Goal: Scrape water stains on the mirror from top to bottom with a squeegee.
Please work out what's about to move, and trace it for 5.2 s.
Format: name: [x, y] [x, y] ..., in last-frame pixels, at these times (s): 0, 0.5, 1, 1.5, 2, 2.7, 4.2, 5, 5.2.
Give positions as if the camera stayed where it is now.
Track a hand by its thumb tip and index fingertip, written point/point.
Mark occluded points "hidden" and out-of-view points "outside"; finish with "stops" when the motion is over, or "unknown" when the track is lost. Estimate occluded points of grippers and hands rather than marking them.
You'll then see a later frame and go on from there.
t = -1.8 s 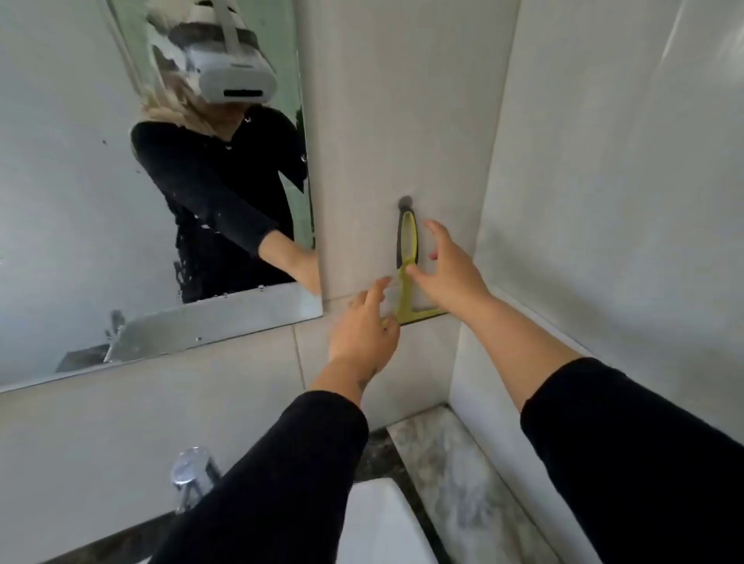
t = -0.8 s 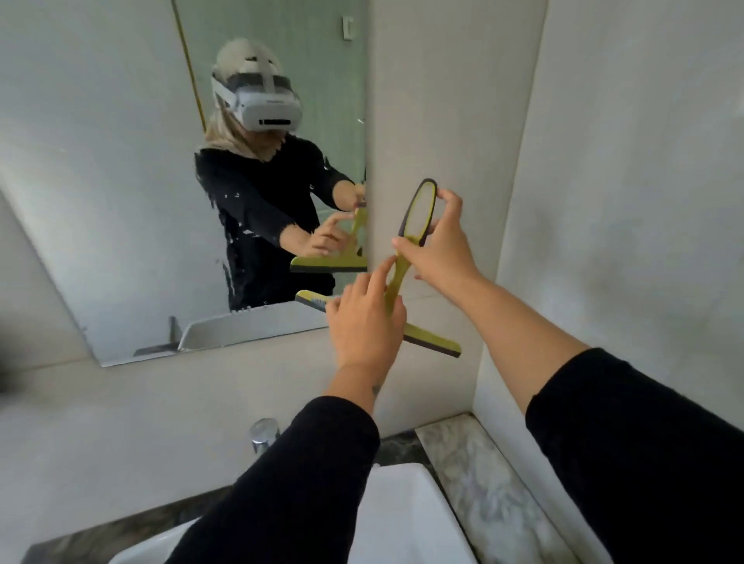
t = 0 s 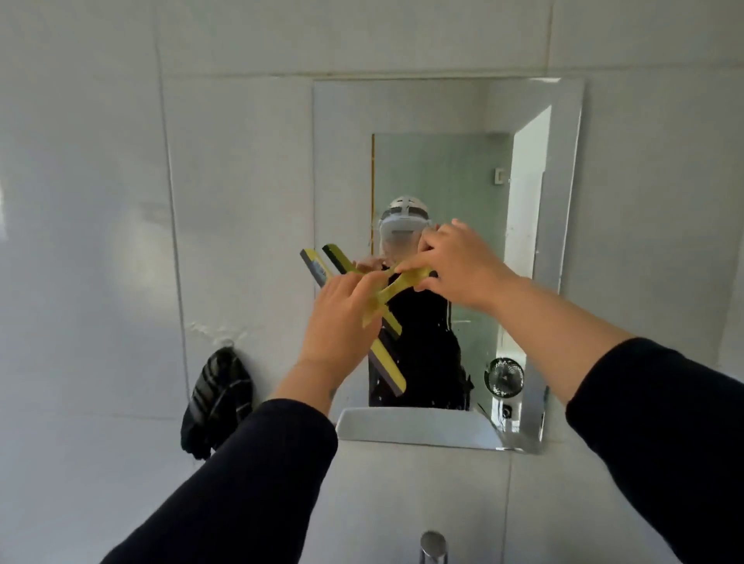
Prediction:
yellow squeegee: [395, 287] [376, 121] [357, 106] [413, 108] [492, 112] [542, 151] [453, 211] [534, 248] [517, 262]
left hand: [378, 312]/[383, 277] [371, 250]/[351, 223] [402, 251]/[350, 204] [406, 248]/[358, 203] [432, 265]/[403, 209] [435, 267]/[404, 210] [418, 277]/[378, 233] [439, 293]/[399, 240] [441, 295]/[400, 241]
right hand: [409, 281]/[390, 261] [402, 112]/[387, 98] [381, 96]/[361, 80] [444, 104]/[419, 86] [529, 117]/[501, 96] [545, 169]/[550, 135] [477, 222]/[456, 192] [533, 273]/[538, 237] [503, 288]/[523, 256]

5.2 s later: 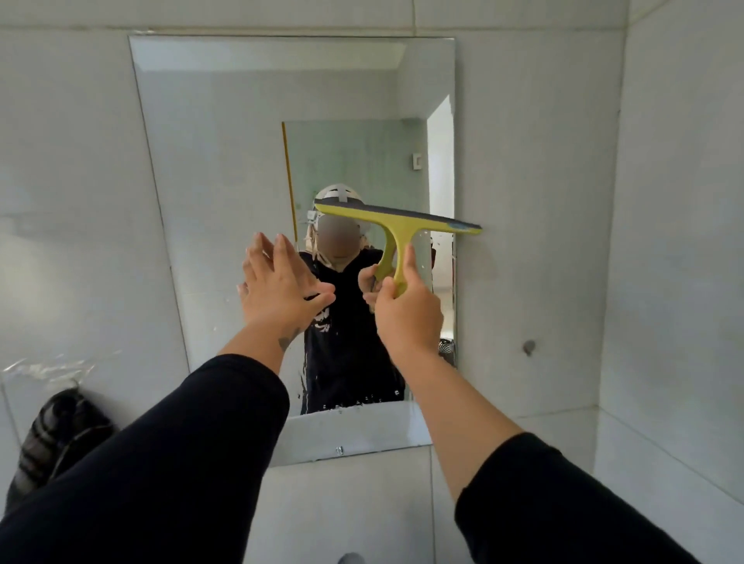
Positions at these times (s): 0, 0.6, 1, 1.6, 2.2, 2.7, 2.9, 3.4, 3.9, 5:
yellow squeegee: [403, 245] [289, 272] [246, 287] [364, 282] [398, 331] [344, 360] [338, 360] [250, 365] [302, 359] [399, 398]
left hand: [332, 291]/[276, 233] [265, 302]/[215, 244] [247, 331]/[197, 279] [315, 328]/[275, 270] [305, 306]/[274, 270] [274, 300]/[266, 272] [253, 290]/[253, 250] [230, 297]/[251, 242] [241, 303]/[246, 245] [301, 330]/[293, 282]
right hand: [392, 276]/[410, 238] [288, 309]/[298, 262] [279, 313]/[251, 272] [396, 301]/[370, 266] [396, 364]/[404, 323] [325, 390]/[354, 353] [319, 391]/[346, 354] [263, 402]/[257, 351] [333, 374]/[304, 344] [396, 432]/[403, 397]

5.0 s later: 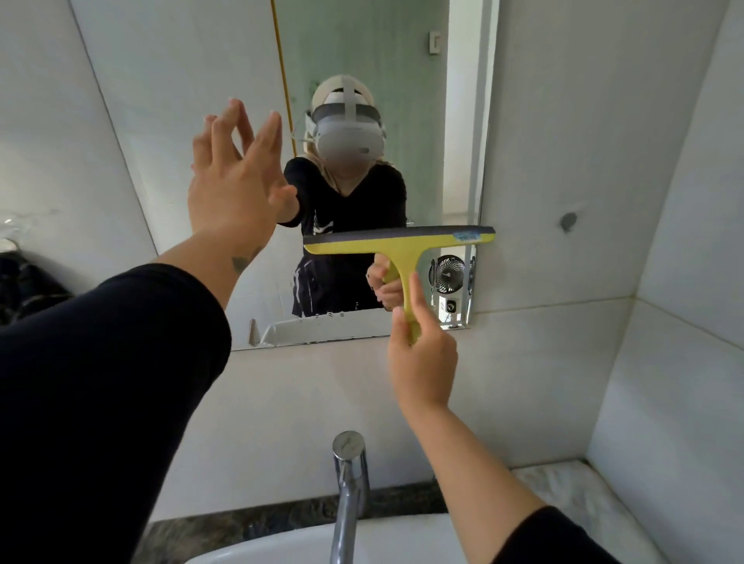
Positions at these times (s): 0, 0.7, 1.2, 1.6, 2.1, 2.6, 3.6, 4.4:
yellow squeegee: [407, 270] [220, 312] [297, 304] [394, 298] [443, 308] [461, 331] [541, 403] [563, 347]
left hand: [285, 187]/[270, 114] [237, 201]/[226, 135] [239, 213]/[229, 151] [323, 236]/[310, 174] [369, 258]/[361, 187] [368, 256]/[360, 187] [521, 334]/[525, 284] [496, 307]/[470, 282]
right hand: [402, 308]/[412, 270] [259, 334]/[231, 290] [349, 328]/[314, 300] [431, 328]/[405, 291] [469, 339]/[450, 298] [473, 365]/[465, 319] [573, 417]/[529, 388] [608, 293]/[671, 268]

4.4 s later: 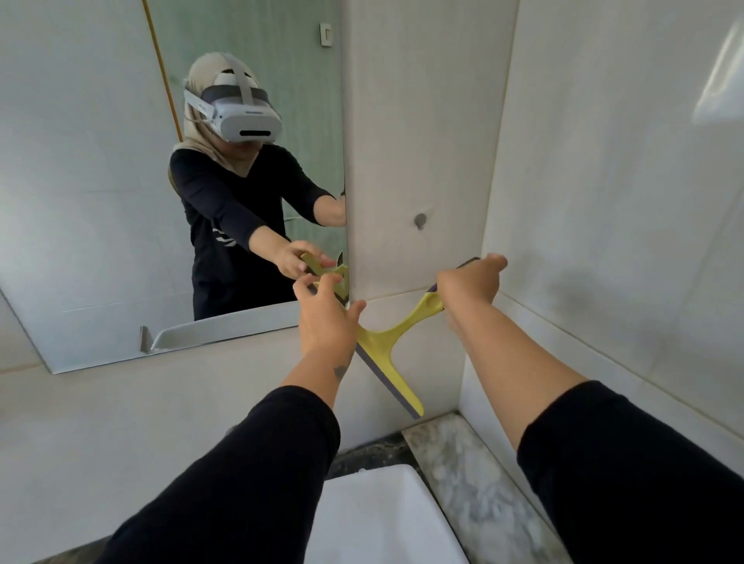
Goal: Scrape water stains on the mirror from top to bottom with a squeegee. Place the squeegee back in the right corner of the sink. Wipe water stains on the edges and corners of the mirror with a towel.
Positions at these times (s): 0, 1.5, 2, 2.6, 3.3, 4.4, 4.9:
yellow squeegee: [402, 326] [260, 171] stops
left hand: [361, 298]/[340, 278] [162, 374]/[175, 358] outside outside outside [37, 96]/outside [53, 104]/outside
right hand: [443, 280]/[484, 257] [227, 315]/[231, 290] outside outside outside outside outside

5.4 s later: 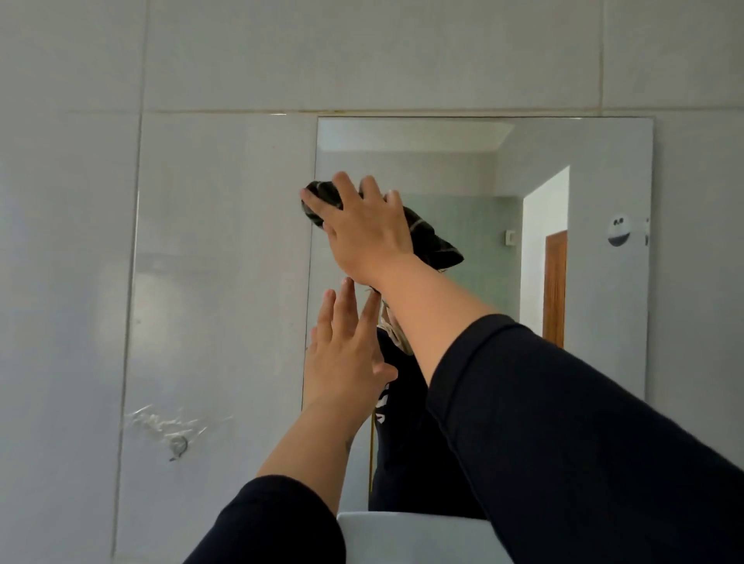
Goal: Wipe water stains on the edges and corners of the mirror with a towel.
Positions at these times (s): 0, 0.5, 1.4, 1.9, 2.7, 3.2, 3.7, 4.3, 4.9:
black striped towel: [384, 223] [536, 256] [464, 297] [411, 372] [616, 444] [418, 433] [411, 500] [603, 499] [463, 533]
left hand: [393, 357]/[372, 282] [392, 361]/[375, 281] [352, 304]/[342, 264] [321, 328]/[317, 292] [375, 380]/[365, 322] [364, 359]/[370, 322] [382, 382]/[369, 321] [392, 388]/[365, 326] [395, 389]/[364, 330]
right hand: [335, 220]/[308, 180] [499, 224]/[492, 184] [426, 275]/[437, 226] [369, 367]/[343, 329] [620, 415]/[638, 385] [389, 445]/[387, 389] [378, 525]/[343, 476] [569, 463]/[579, 426] [429, 511]/[429, 471]

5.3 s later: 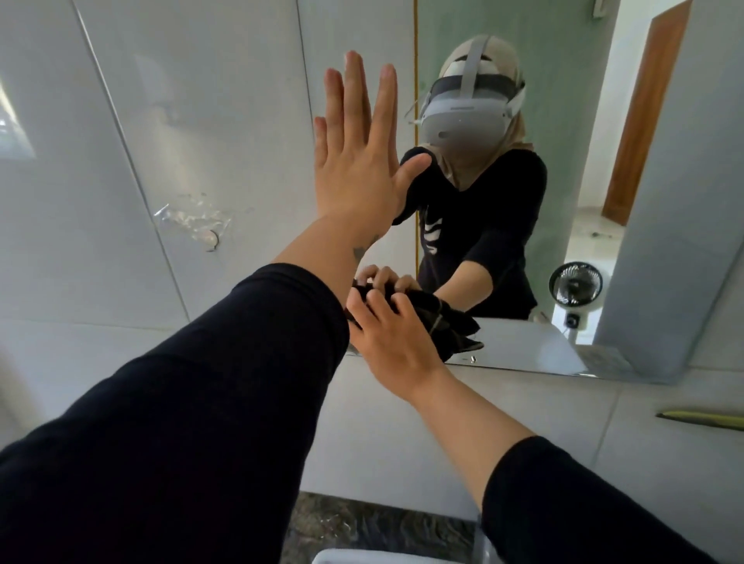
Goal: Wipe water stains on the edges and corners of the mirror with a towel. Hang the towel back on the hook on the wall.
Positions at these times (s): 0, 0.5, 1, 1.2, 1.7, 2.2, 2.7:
black striped towel: [416, 316] [528, 338] [637, 355] [530, 356] [387, 361] [228, 308] [217, 305]
left hand: [429, 152]/[380, 72] [434, 250]/[408, 192] [430, 290]/[407, 236] [414, 288]/[401, 237] [302, 354]/[297, 323] [191, 288]/[205, 259] [197, 308]/[197, 256]
right hand: [371, 334]/[345, 299] [497, 348]/[471, 311] [626, 347]/[670, 317] [501, 350]/[508, 314] [365, 381]/[332, 344] [230, 267]/[216, 246] [204, 275]/[204, 242]

